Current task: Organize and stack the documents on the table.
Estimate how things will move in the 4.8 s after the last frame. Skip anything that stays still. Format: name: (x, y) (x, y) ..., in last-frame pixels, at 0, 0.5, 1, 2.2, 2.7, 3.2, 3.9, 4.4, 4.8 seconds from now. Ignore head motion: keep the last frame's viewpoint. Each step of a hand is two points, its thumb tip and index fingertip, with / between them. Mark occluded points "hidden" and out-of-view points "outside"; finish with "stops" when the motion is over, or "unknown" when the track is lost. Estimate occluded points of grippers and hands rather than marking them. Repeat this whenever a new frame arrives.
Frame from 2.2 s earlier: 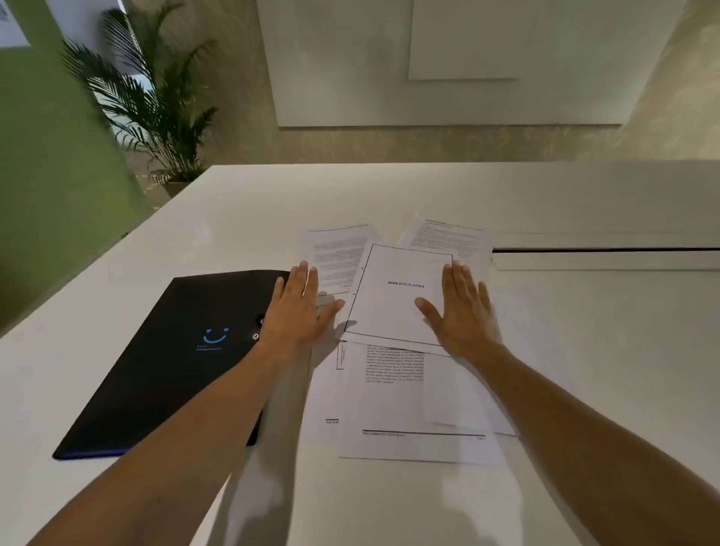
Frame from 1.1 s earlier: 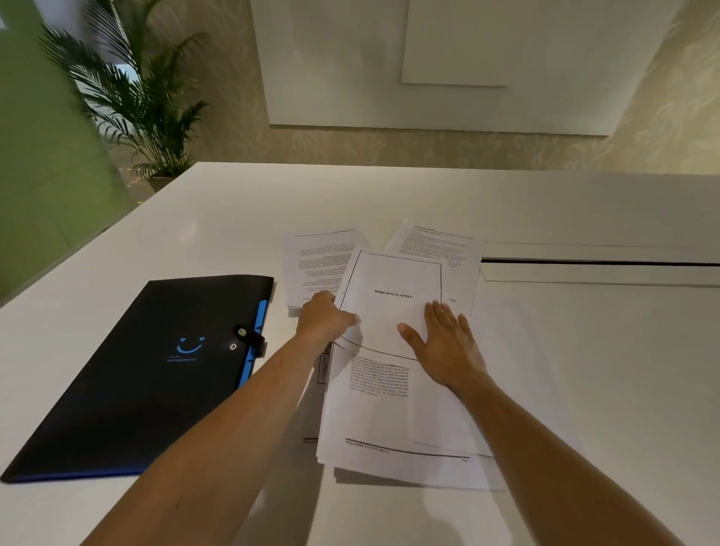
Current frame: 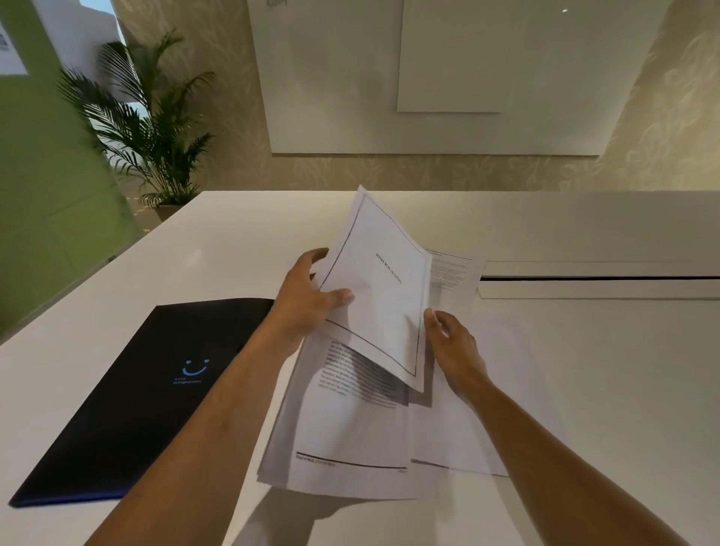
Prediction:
paper stack with Bibliography page: (374, 298) (376, 234) (408, 176) (393, 256) (397, 276) (364, 344) (365, 362) stops
left hand: (352, 291)/(333, 252) (339, 224)/(332, 192) (343, 231)/(315, 198) (355, 235)/(334, 214) (360, 268)/(353, 258) (333, 325)/(321, 310) (333, 345)/(327, 332) stops
right hand: (429, 310)/(428, 314) (429, 256)/(414, 249) (443, 233)/(447, 203) (430, 252)/(440, 235) (434, 274)/(448, 263) (483, 361)/(533, 356) (482, 368)/(526, 371) (484, 370)/(534, 351) (489, 374)/(532, 352)

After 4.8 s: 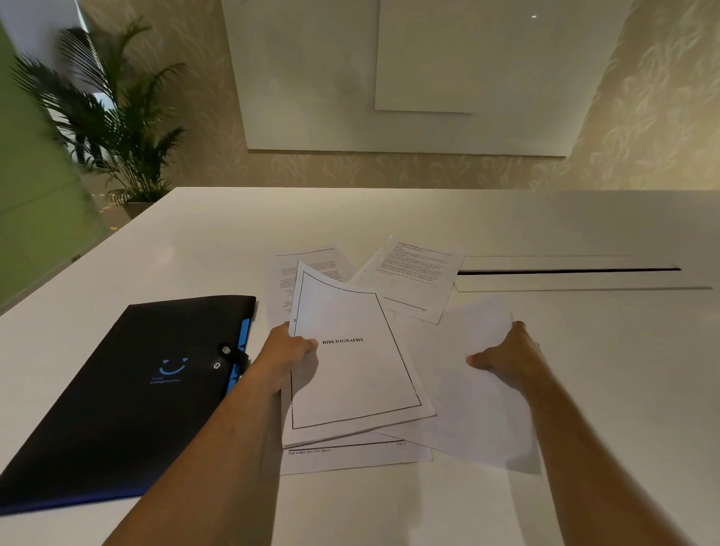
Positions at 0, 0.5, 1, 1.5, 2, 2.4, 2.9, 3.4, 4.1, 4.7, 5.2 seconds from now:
paper stack with Bibliography page: (347, 355) (347, 355) (321, 366) (343, 362) (352, 335) (366, 283) (375, 284) (410, 354) (404, 362) (416, 373) (415, 381)
blank white sheet: (467, 377) (538, 380) (420, 296) (352, 363) (348, 334) (358, 282) (370, 284) (410, 358) (408, 369) (420, 378) (421, 384)
sheet with workflow diagram: (351, 456) (351, 456) (351, 456) (351, 456) (351, 456) (351, 456) (351, 456) (351, 456) (322, 399) (312, 379) (316, 289)
left hand: (314, 343)/(308, 330) (314, 343)/(307, 333) (316, 343)/(313, 331) (307, 310)/(307, 318) (312, 313)/(312, 299) (318, 277)/(307, 245) (318, 271)/(307, 258) (325, 356)/(285, 323) (331, 366)/(290, 313) (296, 325)/(312, 300) (263, 230)/(282, 211)
right hand: (466, 363)/(505, 341) (556, 348)/(563, 334) (454, 265)/(449, 242) (388, 339)/(405, 318) (392, 312)/(407, 291) (412, 273)/(434, 250) (412, 291)/(420, 272) (443, 347)/(440, 336) (435, 359)/(440, 349) (445, 357)/(443, 343) (436, 358)/(442, 339)

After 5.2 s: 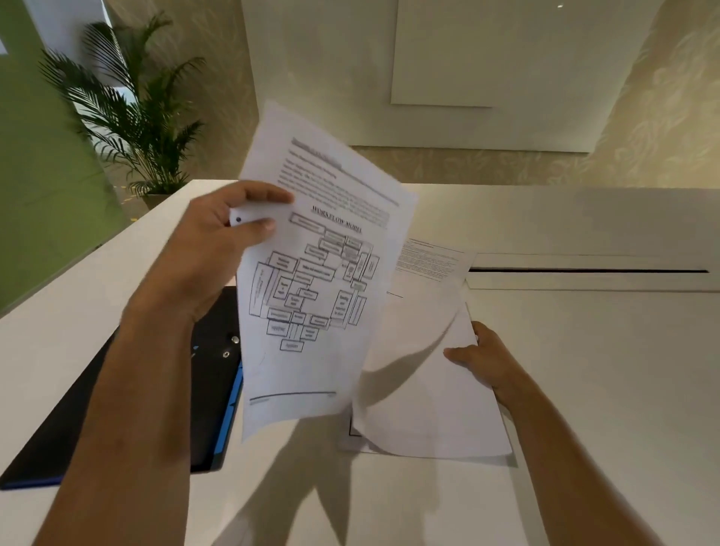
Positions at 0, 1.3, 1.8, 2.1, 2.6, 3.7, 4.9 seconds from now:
paper stack with Bibliography page: (422, 377) (433, 326) (414, 324) (413, 325) (411, 323) (395, 340) (379, 260)
sheet with workflow diagram: (315, 276) (426, 308) (409, 300) (410, 300) (412, 300) (397, 316) hidden
printed chapter text sheet: (313, 273) (313, 273) (325, 255) (326, 256) (328, 252) (367, 196) (374, 238)
left hand: (271, 220)/(289, 201) (317, 289)/(296, 277) (324, 300)/(291, 279) (324, 298)/(287, 273) (322, 292)/(288, 265) (348, 234)/(344, 204) (344, 253)/(329, 236)
right hand: (444, 354)/(451, 336) (463, 317)/(472, 300) (446, 312)/(454, 302) (446, 313)/(454, 301) (447, 312)/(454, 299) (434, 320)/(442, 304) (417, 273)/(428, 246)

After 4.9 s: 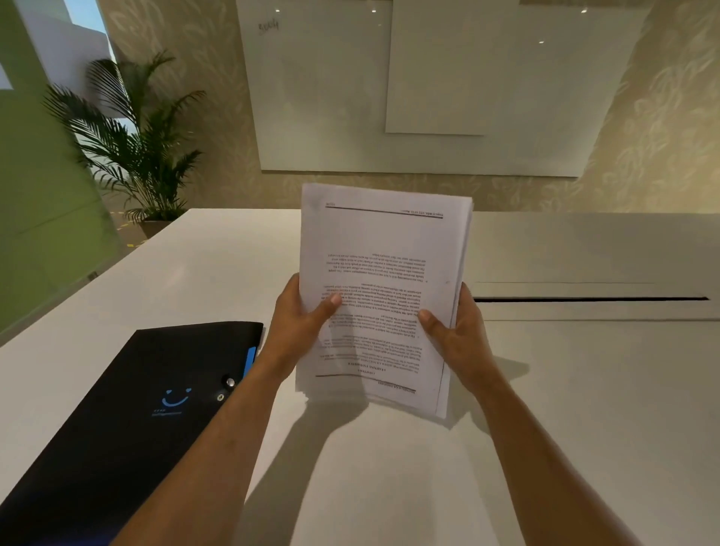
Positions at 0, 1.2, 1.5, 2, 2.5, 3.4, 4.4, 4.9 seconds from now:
paper stack with Bibliography page: (380, 298) (365, 344) (348, 386) (345, 388) (344, 386) (345, 389) (354, 353) (353, 321)
printed chapter text sheet: (380, 298) (365, 344) (348, 386) (345, 388) (344, 386) (345, 393) hidden hidden
printed Industry Profile sheet: (398, 273) (398, 273) (398, 273) (404, 298) (409, 302) (342, 325) (328, 383) (312, 369)
left hand: (344, 293)/(328, 274) (332, 326)/(329, 315) (317, 370)/(317, 361) (313, 371)/(312, 363) (312, 371)/(312, 361) (309, 367)/(308, 363) (313, 344)/(307, 315) (305, 337)/(294, 301)
right hand: (419, 312)/(430, 284) (445, 300)/(437, 310) (403, 352)/(425, 324) (406, 349)/(425, 320) (450, 353)/(436, 350) (428, 324)/(424, 318) (392, 353)/(389, 322) (399, 345)/(415, 311)

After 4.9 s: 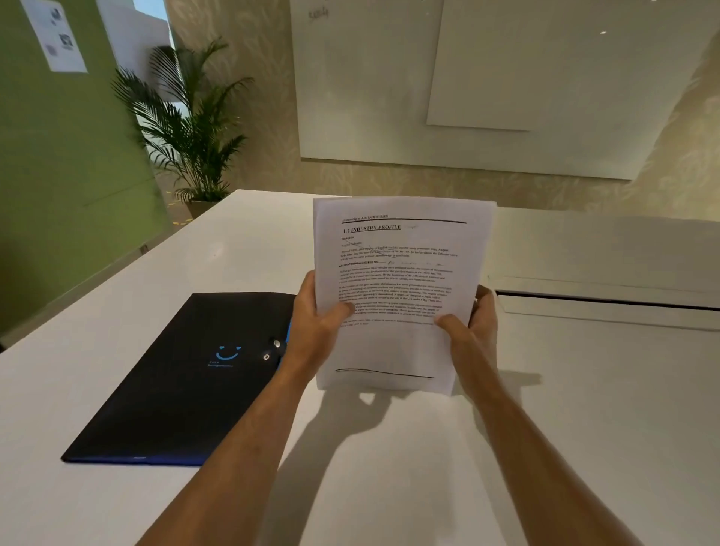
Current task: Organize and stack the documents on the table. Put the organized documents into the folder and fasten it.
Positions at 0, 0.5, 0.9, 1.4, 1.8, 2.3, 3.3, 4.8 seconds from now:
paper stack with Bibliography page: (396, 295) (395, 295) (395, 294) (393, 302) (398, 317) (395, 334) (387, 357) (387, 357)
printed Industry Profile sheet: (396, 295) (394, 315) (391, 315) (371, 323) (374, 337) (383, 346) (398, 356) (427, 369)
left hand: (352, 305)/(343, 272) (352, 302)/(348, 283) (352, 306)/(342, 292) (345, 307)/(337, 297) (282, 311)/(282, 313) (279, 355)/(271, 347) (277, 353)/(290, 337) (272, 360)/(256, 299)
right hand: (438, 321)/(455, 291) (437, 331)/(440, 297) (428, 330)/(437, 302) (424, 336)/(432, 306) (430, 343)/(426, 315) (426, 355)/(422, 329) (422, 365)/(422, 341) (422, 365)/(423, 340)

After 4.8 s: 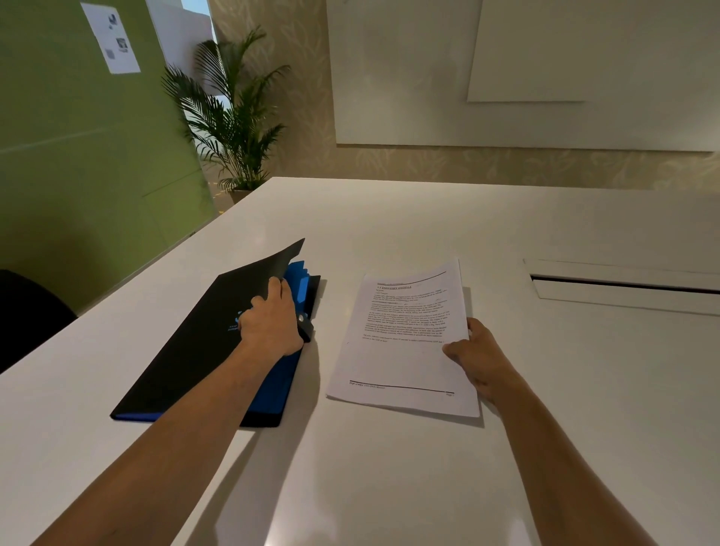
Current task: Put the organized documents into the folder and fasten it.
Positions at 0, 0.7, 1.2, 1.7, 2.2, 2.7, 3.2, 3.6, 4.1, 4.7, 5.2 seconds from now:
black and blue smiley folder: (231, 340) (241, 340) (295, 331) (314, 328) (366, 325) (365, 337) (369, 336) (369, 337) (369, 336) (370, 337) (381, 337)
paper stack with Bibliography page: (407, 340) (408, 340) (418, 275) (390, 302) (392, 360) hidden hidden hidden hidden hidden hidden
printed Industry Profile sheet: (407, 340) (408, 340) (418, 275) (390, 302) hidden hidden hidden hidden hidden hidden hidden
left hand: (295, 338)/(280, 280) (287, 313)/(289, 269) (313, 283)/(308, 241) (349, 279)/(336, 239) (391, 278)/(379, 233) (404, 300)/(406, 255) (430, 340)/(416, 333) (408, 339)/(416, 317) (412, 339)/(417, 323) (371, 319)/(368, 306) (339, 311)/(318, 301)
right hand: (443, 349)/(446, 324) (443, 348)/(447, 323) (458, 292)/(473, 260) (423, 298)/(423, 266) (379, 303)/(385, 295) (445, 322)/(451, 296) (442, 318)/(450, 312) (428, 335)/(421, 327) (422, 339)/(419, 330) (435, 337)/(439, 335) (433, 338)/(441, 339)

